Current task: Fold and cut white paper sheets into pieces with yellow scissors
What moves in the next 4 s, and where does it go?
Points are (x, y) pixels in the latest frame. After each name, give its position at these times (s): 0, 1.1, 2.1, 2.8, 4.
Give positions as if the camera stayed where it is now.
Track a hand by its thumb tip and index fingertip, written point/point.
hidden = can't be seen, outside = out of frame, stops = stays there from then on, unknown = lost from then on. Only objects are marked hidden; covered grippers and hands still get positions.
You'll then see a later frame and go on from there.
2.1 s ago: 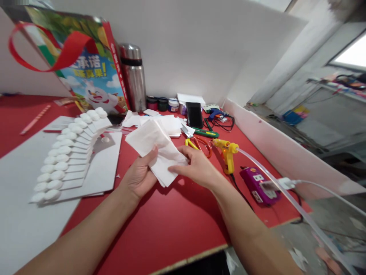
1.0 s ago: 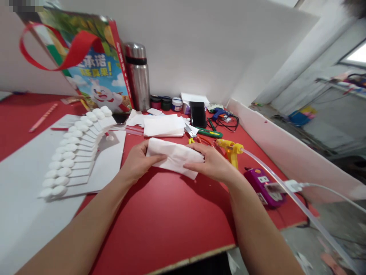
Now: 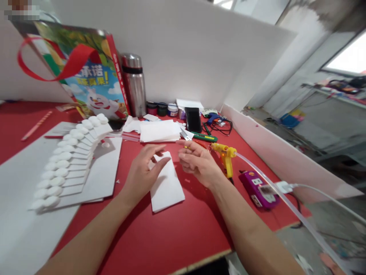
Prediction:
left hand: (168, 160)/(168, 148) (172, 165)/(171, 174) (171, 163)/(178, 163) (171, 165)/(177, 164) unknown
right hand: (178, 156)/(178, 144) (174, 172)/(169, 165) (175, 166)/(172, 160) (174, 164)/(174, 159) unknown

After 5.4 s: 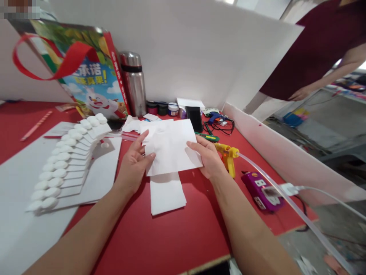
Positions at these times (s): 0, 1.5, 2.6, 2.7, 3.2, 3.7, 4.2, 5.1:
white paper sheet: (171, 147) (170, 157) (170, 151) (171, 150) (171, 145) (169, 149) stops
left hand: (158, 154)/(148, 132) (155, 151)/(153, 137) (156, 152)/(152, 138) (159, 153)/(156, 142) (155, 153)/(150, 140) (150, 148)/(151, 147) (149, 147)/(147, 141) (159, 155)/(149, 135)
right hand: (187, 143)/(184, 136) (185, 149)/(184, 130) (183, 152)/(179, 144) (183, 151)/(180, 142) (188, 147)/(186, 140) (191, 143)/(193, 143) (187, 140)/(189, 141) (184, 151)/(184, 137)

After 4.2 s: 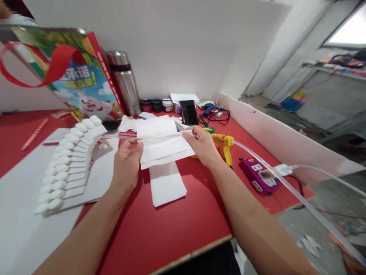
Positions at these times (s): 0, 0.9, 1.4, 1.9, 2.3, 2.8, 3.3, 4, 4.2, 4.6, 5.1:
white paper sheet: (166, 148) (165, 146) (166, 146) (171, 148) (173, 150) (172, 154) (167, 162) (156, 154) (153, 151) (153, 149) (156, 148)
yellow-handled scissors: (194, 155) (194, 155) (194, 155) (194, 155) (194, 155) (194, 155) (194, 155) (186, 142) (186, 142) (195, 148) (197, 162)
left hand: (145, 143)/(142, 138) (155, 150)/(144, 132) (155, 150)/(151, 144) (154, 156)/(154, 151) (150, 152)/(156, 157) (166, 165)/(166, 152) (169, 170)/(170, 145) (161, 159)/(156, 135) (158, 156)/(154, 134) (156, 155)/(153, 132) (157, 160)/(157, 133)
right hand: (182, 133)/(184, 134) (179, 143)/(178, 130) (182, 144)/(181, 139) (189, 141)/(187, 140) (193, 135)/(194, 138) (183, 141)/(186, 133) (178, 142)/(180, 137) (196, 146)/(194, 139) (196, 146)/(195, 137) (186, 160)/(184, 147) (186, 173)/(189, 168)

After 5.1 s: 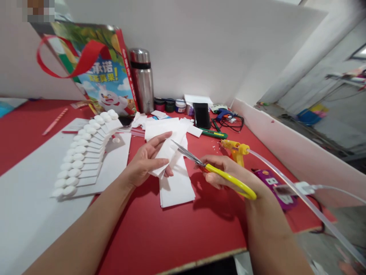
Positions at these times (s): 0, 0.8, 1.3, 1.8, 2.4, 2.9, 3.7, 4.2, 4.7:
white paper sheet: (170, 148) (174, 151) (175, 152) (174, 153) (174, 155) (174, 155) (173, 159) (137, 201) (137, 201)
white paper sheet: (161, 127) (161, 127) (161, 127) (161, 127) (161, 127) (161, 127) (161, 127) (161, 127) (169, 133)
yellow-handled scissors: (214, 169) (212, 172) (211, 173) (211, 175) (211, 176) (210, 175) (227, 163) (226, 128) (211, 150)
left hand: (171, 161)/(172, 134) (175, 164)/(176, 137) (176, 166)/(178, 139) (173, 168)/(178, 139) (172, 169)/(177, 140) (172, 168)/(177, 140) (175, 165)/(177, 146) (173, 154)/(175, 149) (163, 157)/(170, 154)
right hand: (201, 179)/(201, 173) (200, 185)/(200, 175) (200, 186)/(198, 178) (199, 187)/(198, 179) (197, 185)/(196, 178) (195, 184)/(197, 177) (214, 164)/(206, 162) (197, 125)/(203, 134) (196, 141)/(198, 140)

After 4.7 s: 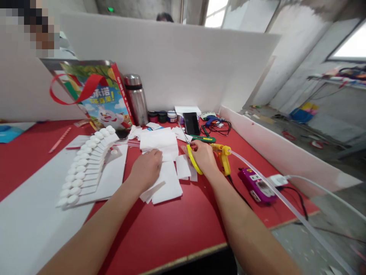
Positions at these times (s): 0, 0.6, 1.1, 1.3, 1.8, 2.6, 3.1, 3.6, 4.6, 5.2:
white paper sheet: (160, 142) (142, 135) (137, 141) (145, 145) (153, 157) (165, 163) (166, 168) (166, 164) (168, 169) (165, 161)
yellow-handled scissors: (192, 154) (178, 160) (184, 158) (190, 163) (188, 185) stops
left hand: (157, 163)/(163, 161) (137, 146)/(136, 150) (130, 141)/(130, 145) (138, 148)/(135, 147) (134, 157)/(142, 145) (156, 157)/(157, 154) (157, 162)/(158, 154) (158, 163)/(159, 157) (152, 157)/(153, 161) (158, 157)/(156, 152)
right hand: (185, 147)/(188, 146) (165, 156)/(175, 160) (174, 152)/(184, 158) (191, 159)/(196, 161) (184, 150)/(189, 147) (179, 164)/(180, 157) (181, 161)/(180, 151) (183, 157)/(181, 151) (189, 152)/(184, 153) (178, 160)/(179, 149)

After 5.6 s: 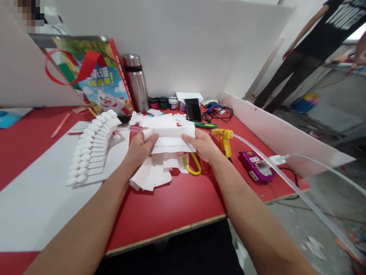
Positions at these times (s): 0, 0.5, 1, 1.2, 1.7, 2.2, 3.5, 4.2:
white paper sheet: (170, 140) (169, 140) (171, 141) (172, 140) (176, 142) (173, 153) (157, 130) (158, 128)
yellow-handled scissors: (193, 162) (193, 162) (193, 162) (193, 162) (193, 162) (193, 162) hidden (193, 147)
left hand: (162, 134)/(159, 131) (164, 140)/(161, 138) (161, 141)/(162, 141) (163, 141)/(163, 141) (160, 146)/(163, 143) (165, 154)/(167, 155) (160, 138)/(156, 123) (161, 139)/(157, 119)
right hand: (181, 136)/(180, 135) (183, 136)/(181, 136) (183, 144)/(181, 141) (184, 143)/(186, 143) (192, 137)/(191, 136) (186, 142)/(187, 145) unknown

